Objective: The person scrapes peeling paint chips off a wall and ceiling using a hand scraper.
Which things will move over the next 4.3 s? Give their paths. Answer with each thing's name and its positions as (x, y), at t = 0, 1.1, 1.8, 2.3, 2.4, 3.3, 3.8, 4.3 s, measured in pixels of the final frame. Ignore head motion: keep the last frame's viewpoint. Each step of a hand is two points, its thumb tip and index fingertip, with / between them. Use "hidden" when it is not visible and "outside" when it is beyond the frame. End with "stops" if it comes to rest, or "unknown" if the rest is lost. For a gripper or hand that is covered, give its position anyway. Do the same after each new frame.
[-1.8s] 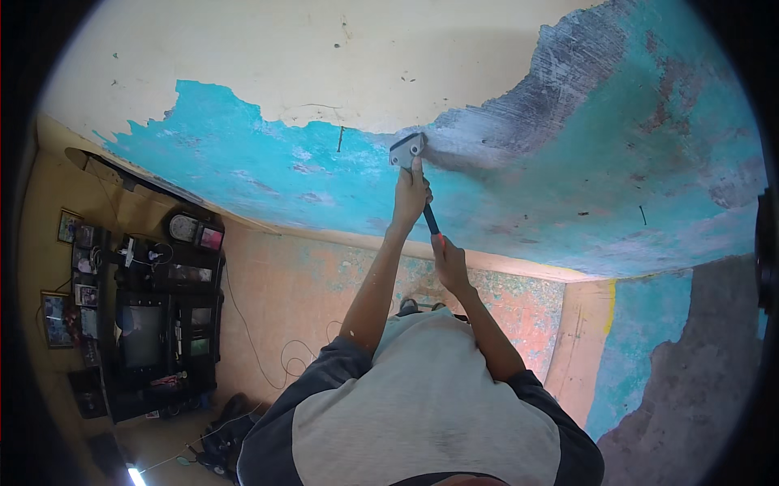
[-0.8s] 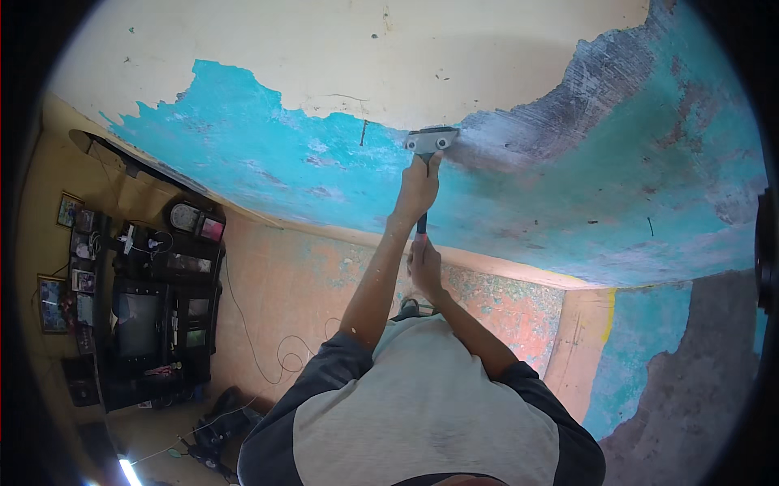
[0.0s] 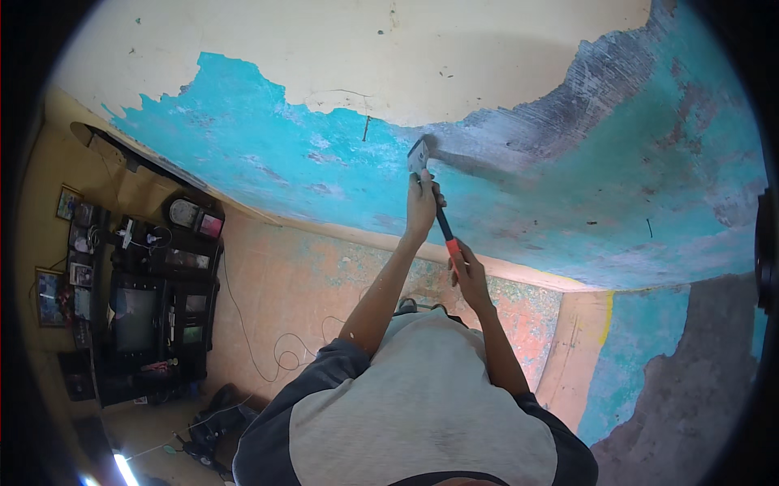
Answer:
hand scraper with black and orange handle: (436, 204) (435, 194) (428, 190) (448, 211) (450, 209) (443, 196) (438, 194) (440, 200)
left hand: (426, 170)/(432, 180) (419, 155)/(429, 169) (409, 149)/(422, 163) (412, 166)/(434, 169) (413, 163)/(435, 167) (412, 145)/(428, 163) (407, 145)/(424, 162) (413, 151)/(429, 169)
right hand: (456, 255)/(453, 243) (463, 243)/(463, 223) (461, 238)/(461, 216) (479, 268)/(482, 241) (479, 266)/(482, 238) (466, 245)/(466, 216) (460, 244)/(461, 217) (461, 249)/(463, 221)

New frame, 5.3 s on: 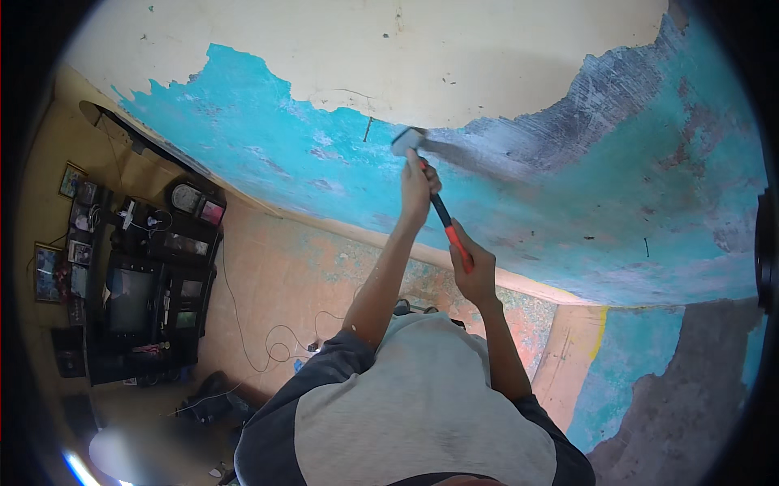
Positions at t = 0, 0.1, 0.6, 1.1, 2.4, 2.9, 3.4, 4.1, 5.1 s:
hand scraper with black and orange handle: (435, 198) (416, 185) (415, 183) (421, 197) (420, 196) (430, 197) (418, 195) (417, 191) (419, 188)
left hand: (404, 145)/(420, 165) (385, 137)/(403, 156) (383, 137)/(401, 156) (399, 146)/(414, 167) (393, 141)/(409, 161) (404, 141)/(421, 161) (411, 142)/(422, 163) (411, 140)/(420, 164) (404, 133)/(418, 154)
right hand: (451, 243)/(455, 215) (442, 232)/(443, 204) (440, 233)/(442, 205) (439, 248)/(442, 219) (439, 244)/(440, 214) (447, 248)/(451, 217) (425, 250)/(433, 222) (422, 249)/(430, 221) (427, 242)/(433, 214)

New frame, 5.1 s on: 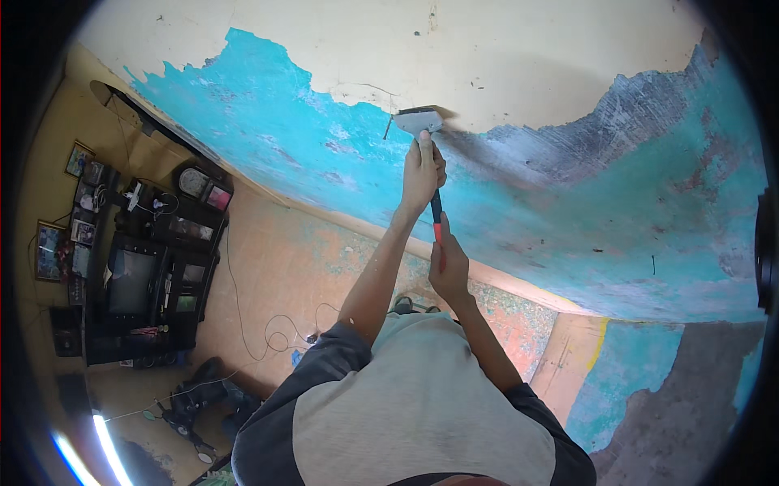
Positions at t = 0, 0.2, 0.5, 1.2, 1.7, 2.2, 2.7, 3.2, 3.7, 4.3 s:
hand scraper with black and orange handle: (433, 190) (442, 195) (442, 191) (438, 180) (442, 174) (412, 181) (370, 181) (363, 173) (348, 170) (340, 159)
left hand: (423, 133)/(435, 155) (429, 141)/(442, 164) (419, 134)/(438, 155) (404, 122)/(431, 138) (403, 117)/(430, 133) (388, 129)/(411, 139) (369, 143)/(378, 156) (369, 135)/(369, 143) (362, 136)/(356, 146) (367, 134)/(357, 136)
right hand: (438, 244)/(446, 216) (445, 251)/(452, 223) (450, 247)/(456, 217) (460, 241)/(458, 210) (465, 237)/(463, 205) (422, 246)/(432, 217) (368, 225)/(370, 215) (357, 214)/(357, 207) (334, 213)/(336, 194) (320, 190)/(321, 184)

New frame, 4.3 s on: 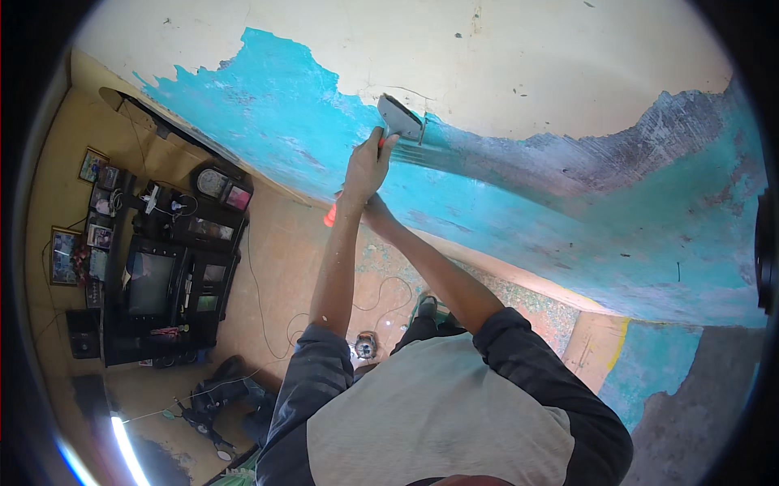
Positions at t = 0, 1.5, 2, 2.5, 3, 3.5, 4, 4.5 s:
hand scraper with black and orange handle: (366, 165) (363, 167) (365, 168) (363, 166) (352, 159) (343, 164) (445, 226) (507, 195)
left hand: (394, 140)/(383, 141) (349, 208)/(334, 213) (354, 207)/(340, 212) (351, 205)/(337, 212) (334, 198)/(318, 206) (331, 215)/(322, 222) (405, 238)/(418, 226) (469, 146)/(488, 147)
right hand: (347, 197)/(347, 191) (372, 127)/(372, 143) (373, 129)/(373, 144) (371, 127)/(372, 145) (365, 121)/(371, 138) (343, 135)/(345, 149) (452, 255)/(452, 255) (534, 264)/(536, 234)

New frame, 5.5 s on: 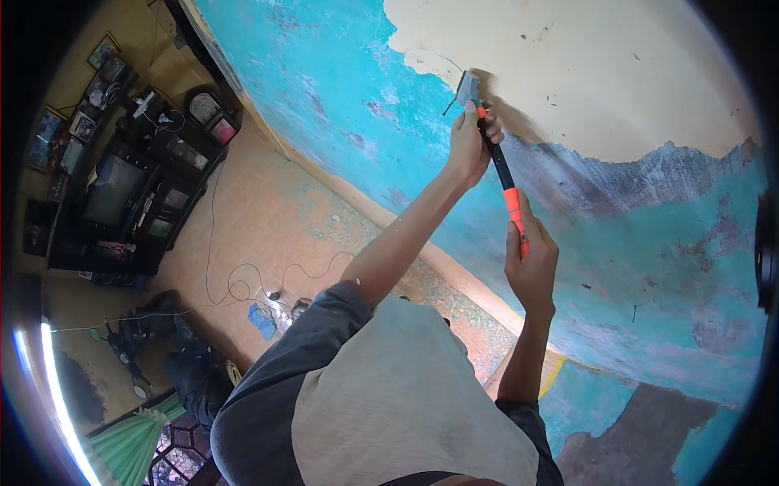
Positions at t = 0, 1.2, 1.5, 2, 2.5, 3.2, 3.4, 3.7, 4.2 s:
hand scraper with black and orange handle: (499, 164) (509, 151) (507, 145) (405, 163) (409, 140) (391, 129) (390, 121) (392, 120) (400, 129)
left hand: (468, 100)/(490, 107) (469, 93)/(489, 98) (463, 86)/(484, 91) (412, 108)/(420, 118) (424, 104)/(423, 119) (422, 100)/(413, 106) (424, 98)/(414, 101) (422, 95)/(414, 102) (423, 101)/(415, 114)
right hand: (517, 228)/(526, 192) (531, 213)/(538, 176) (534, 205)/(540, 169) (402, 204)/(394, 205) (393, 173)/(385, 175) (360, 154)/(363, 141) (352, 153)/(354, 142) (370, 145)/(375, 135) (382, 155)/(384, 151)

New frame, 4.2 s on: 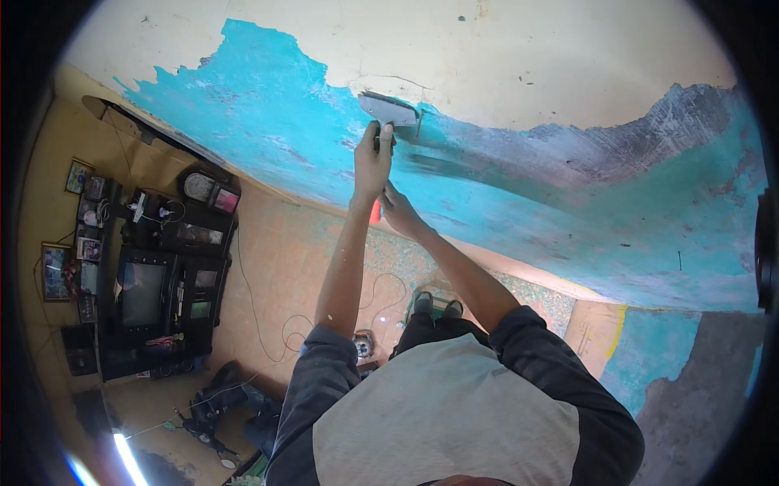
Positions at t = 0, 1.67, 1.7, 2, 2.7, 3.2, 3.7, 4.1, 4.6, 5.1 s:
hand scraper with black and orange handle: (382, 160) (493, 216) (501, 216) (518, 212) (536, 215) (538, 207) (542, 204) (543, 202) (545, 203) (542, 192)
left hand: (391, 126)/(389, 141) (490, 193)/(498, 202) (498, 190)/(506, 200) (521, 178)/(524, 191) (533, 172)/(540, 189) (534, 174)/(545, 185) (536, 168)/(545, 182) (542, 165)/(550, 179) (543, 166)/(551, 180) (541, 159)/(550, 167)
right hand: (376, 191)/(376, 185) (482, 266)/(483, 271) (489, 264)/(490, 269) (514, 259)/(513, 268) (537, 263)/(537, 274) (541, 260)/(541, 272) (543, 256)/(541, 266) (545, 255)/(544, 246) (546, 259)/(553, 237) (545, 247)/(547, 228)

